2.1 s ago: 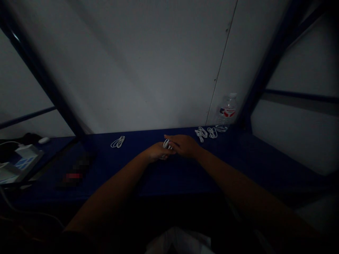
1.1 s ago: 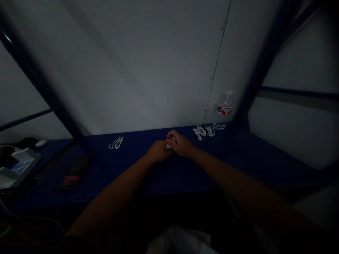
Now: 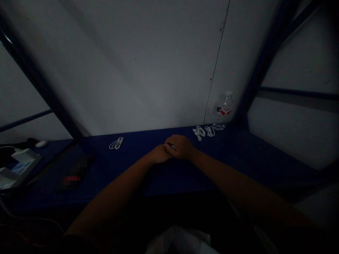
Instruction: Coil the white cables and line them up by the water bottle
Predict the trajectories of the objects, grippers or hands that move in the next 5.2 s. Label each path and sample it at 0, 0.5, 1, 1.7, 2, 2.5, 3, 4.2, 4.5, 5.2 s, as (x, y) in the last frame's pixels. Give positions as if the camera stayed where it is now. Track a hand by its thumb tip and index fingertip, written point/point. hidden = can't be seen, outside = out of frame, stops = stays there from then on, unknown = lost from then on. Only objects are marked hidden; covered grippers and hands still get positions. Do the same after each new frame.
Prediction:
white cable: (173, 147) (169, 147) (174, 143) (167, 139) (165, 140) (167, 140) (171, 143) (168, 142) (165, 138) (162, 146)
left hand: (175, 154)/(178, 153) (174, 150)/(173, 148) (175, 146)/(174, 148) (168, 141)/(167, 146) (167, 141)/(167, 146) (168, 140)/(168, 148) (171, 143)/(172, 148) (171, 143)/(171, 148) (169, 136)/(168, 144) (168, 138)/(168, 145)
right hand: (166, 147)/(165, 146) (168, 139)/(166, 136) (176, 135)/(175, 135) (203, 144)/(203, 144) (185, 132)/(185, 132) (173, 147)/(171, 146) (171, 153)/(165, 140) (172, 146)/(170, 146) (169, 145)/(169, 146) (169, 144)/(167, 144)

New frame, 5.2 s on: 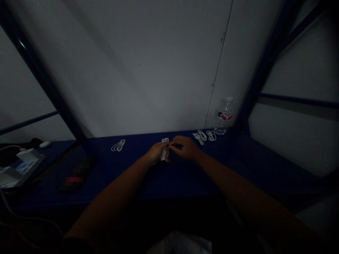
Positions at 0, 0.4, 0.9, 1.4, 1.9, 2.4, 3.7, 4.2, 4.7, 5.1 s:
white cable: (164, 149) (164, 148) (161, 149) (162, 152) (161, 153) (162, 153) (170, 148) (170, 141) (170, 147) (164, 150)
left hand: (170, 141)/(170, 148) (168, 139)/(170, 146) (165, 141)/(167, 147) (167, 146)/(167, 152) (167, 145)/(167, 152) (167, 144)/(167, 152) (169, 148)/(174, 146) (171, 148)/(174, 149) (160, 135)/(171, 155) (168, 141)/(171, 154)
right hand: (171, 148)/(169, 147) (172, 145)/(172, 145) (171, 150)/(164, 148) (174, 149)/(167, 148) (175, 150)/(166, 148) (172, 150)/(166, 149) (172, 145)/(172, 146) (173, 144)/(172, 146) (171, 151)/(171, 152) (172, 153)/(169, 155)

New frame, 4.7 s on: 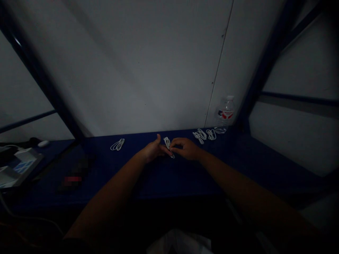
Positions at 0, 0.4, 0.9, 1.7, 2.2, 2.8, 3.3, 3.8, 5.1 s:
white cable: (169, 146) (163, 149) (167, 142) (167, 145) (167, 148) (186, 140) (194, 137) stops
white cable: (118, 145) (118, 145) (118, 145) (118, 145) (118, 145) (118, 145) (137, 149) (158, 154) (169, 153)
thin black twist tie: hidden hidden (169, 140) (169, 144) (169, 147) hidden hidden hidden hidden
left hand: (160, 134)/(171, 155) (167, 140)/(171, 153) (170, 142)/(170, 143) (169, 141)/(169, 144) (171, 145)/(172, 148) (144, 136)/(141, 131) (136, 139)/(133, 141) (153, 151)/(158, 146) (163, 154)/(166, 149)
right hand: (171, 150)/(170, 151) (171, 152)/(169, 155) (172, 141)/(172, 142) (172, 143)/(170, 140) (172, 146)/(172, 147) (188, 138)/(185, 136) (200, 130)/(198, 129) (180, 145)/(178, 144) (175, 150)/(174, 150)

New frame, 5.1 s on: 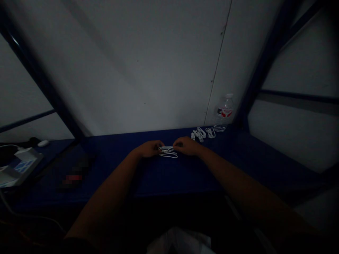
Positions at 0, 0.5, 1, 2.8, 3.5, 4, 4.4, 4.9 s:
white cable: (168, 151) (169, 151) (168, 149) (171, 140) (170, 139) (171, 135) (166, 135) (167, 137)
right hand: (174, 148)/(173, 148) (174, 146)/(174, 147) (172, 143)/(174, 145) (176, 134)/(177, 137) (176, 134)/(177, 136) (177, 131)/(178, 134) (174, 133)/(176, 136) (172, 140)/(172, 141)

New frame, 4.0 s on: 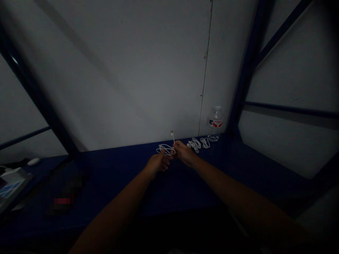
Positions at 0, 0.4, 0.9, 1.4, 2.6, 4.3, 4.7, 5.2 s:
white cable: (166, 150) (163, 148) (163, 151) (161, 154) (167, 164) (163, 152) (162, 151) (165, 154)
left hand: (165, 147)/(171, 158) (160, 146)/(160, 149) (161, 148)/(160, 150) (162, 150)/(161, 150) (162, 150)/(161, 149) (113, 141)/(113, 141) (141, 150)/(138, 151) (152, 153)/(150, 156)
right hand: (173, 143)/(175, 146) (171, 145)/(172, 148) (168, 153)/(169, 153) (167, 156)/(168, 156) (168, 153)/(168, 154) (217, 128)/(215, 127) (183, 138)/(180, 138) (177, 144)/(174, 145)

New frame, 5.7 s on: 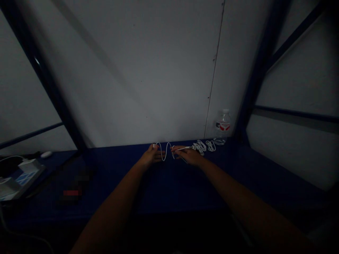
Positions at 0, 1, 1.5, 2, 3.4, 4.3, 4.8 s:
white cable: (167, 150) (170, 151) (169, 153) (168, 160) (172, 163) (176, 157) (163, 144)
left hand: (158, 145)/(159, 147) (159, 144)/(162, 145) (160, 146)/(161, 144) (163, 149)/(165, 151) (177, 175)/(175, 173) (175, 157)/(174, 166) (163, 145)/(162, 153)
right hand: (176, 152)/(172, 151) (189, 138)/(184, 135) (177, 150)/(173, 145) (186, 142)/(182, 139) (169, 162)/(167, 159) (176, 152)/(175, 154) (203, 163)/(203, 163)

